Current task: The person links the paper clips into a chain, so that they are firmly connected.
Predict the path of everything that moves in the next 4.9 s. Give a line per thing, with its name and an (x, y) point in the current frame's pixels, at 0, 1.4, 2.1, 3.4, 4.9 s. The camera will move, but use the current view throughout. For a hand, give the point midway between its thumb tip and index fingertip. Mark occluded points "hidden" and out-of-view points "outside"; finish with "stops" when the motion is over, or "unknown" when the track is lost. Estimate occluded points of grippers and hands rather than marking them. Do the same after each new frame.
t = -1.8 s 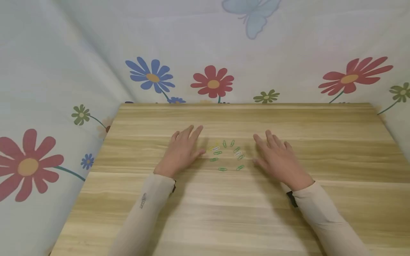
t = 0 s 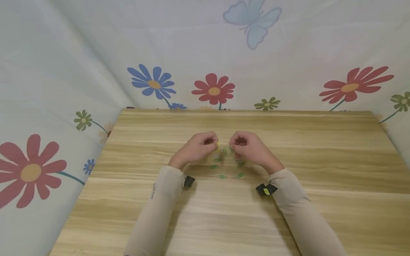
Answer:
yellow paper clip: (218, 144) (226, 151) hidden (216, 144) (217, 149)
green paper clip: (229, 146) (230, 146) (228, 151) (218, 135) (220, 139)
left hand: (212, 146) (218, 154) (225, 156) (214, 139) (216, 142)
right hand: (226, 146) (227, 144) (224, 151) (232, 161) (251, 163)

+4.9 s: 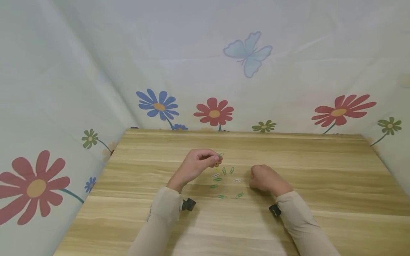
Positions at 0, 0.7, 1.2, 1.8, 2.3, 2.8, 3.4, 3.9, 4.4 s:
yellow paper clip: (217, 165) (219, 166) (226, 168) hidden hidden hidden hidden hidden hidden
green paper clip: (220, 156) (223, 158) (228, 159) (235, 162) (229, 154) (234, 156) (235, 160) (231, 159) (228, 158)
green paper clip: hidden hidden (237, 165) (238, 162) (234, 157) (238, 155) (240, 157) (235, 157) (235, 158)
left hand: (216, 158) (219, 159) (225, 162) (231, 164) (225, 157) (231, 159) (230, 164) (228, 162) (221, 160)
right hand: (250, 180) (243, 173) (234, 163) (233, 160) (231, 158) (237, 153) (238, 157) (234, 158) (235, 160)

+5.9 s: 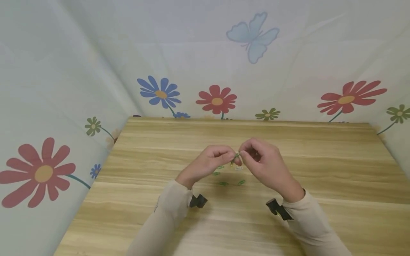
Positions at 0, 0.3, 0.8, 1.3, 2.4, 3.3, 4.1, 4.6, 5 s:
green paper clip: (232, 161) (228, 157) (220, 152) hidden hidden hidden hidden hidden hidden
green paper clip: (236, 156) (233, 148) (224, 140) (223, 139) (225, 141) (229, 145) (235, 151) stops
white paper clip: (240, 169) (240, 169) (240, 167) hidden hidden (240, 153) (239, 150) stops
left hand: (233, 157) (227, 153) (220, 146) (218, 145) (219, 146) (223, 148) (229, 154) stops
right hand: (236, 153) (238, 147) (234, 167) (244, 170) (246, 173) (239, 150) stops

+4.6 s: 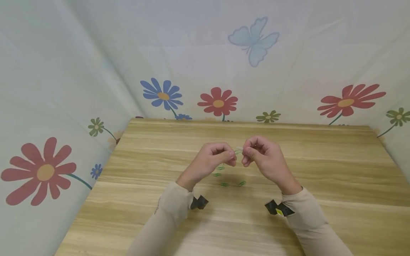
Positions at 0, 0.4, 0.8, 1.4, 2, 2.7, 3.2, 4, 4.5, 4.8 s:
green paper clip: (236, 152) (236, 151) (234, 149) (231, 161) (214, 146) (209, 145) (208, 147) hidden hidden hidden
white paper clip: (240, 150) (239, 150) (242, 148) (238, 155) (221, 135) (215, 131) (215, 131) (229, 141) (233, 148) (234, 149)
green paper clip: (242, 183) (242, 183) (242, 183) (242, 183) (242, 183) (240, 185) (239, 186) (238, 154) (241, 151) (240, 150)
left hand: (230, 155) (229, 155) (226, 153) (231, 157) (215, 140) (210, 136) (210, 137) (221, 146) (225, 151) (226, 154)
right hand: (239, 149) (240, 150) (241, 150) (238, 155) (235, 167) (241, 185) (239, 187) (238, 154) (240, 150) (240, 150)

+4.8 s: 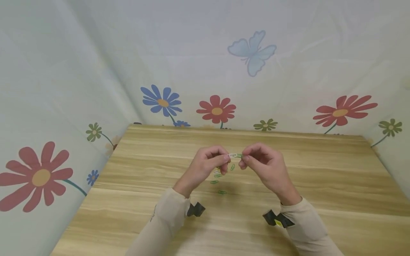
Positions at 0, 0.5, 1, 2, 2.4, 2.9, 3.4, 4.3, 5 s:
yellow paper clip: hidden hidden hidden hidden hidden (234, 185) (223, 177) (203, 162) (204, 164)
green paper clip: hidden hidden hidden hidden hidden (235, 176) (224, 168) (203, 155) (204, 157)
green paper clip: hidden hidden hidden hidden hidden (236, 170) (225, 163) (204, 150) (204, 153)
white paper clip: (233, 155) (233, 155) (234, 157) (236, 161) (241, 160) (239, 161) (226, 161) hidden hidden
green paper clip: (239, 156) (239, 155) (239, 154) (239, 154) (247, 151) (244, 151) (231, 153) (206, 134) (210, 138)
green paper clip: (222, 192) (222, 192) (222, 192) (222, 192) (222, 192) (222, 192) (222, 192) (221, 190) (228, 175)
left hand: (225, 159) (225, 162) (226, 164) (230, 167) (232, 167) (234, 160) (225, 159) (203, 142) (204, 144)
right hand: (238, 156) (237, 156) (238, 155) (235, 156) (243, 153) (240, 157) (235, 157) (216, 189) (223, 199)

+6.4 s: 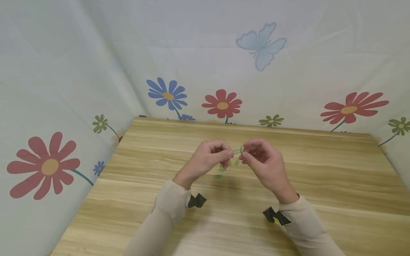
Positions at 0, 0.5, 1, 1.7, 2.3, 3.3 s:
green paper clip: (242, 149) (240, 151) (241, 154) stops
left hand: (227, 155) (224, 150) (227, 158) (233, 162) (234, 161) (235, 156)

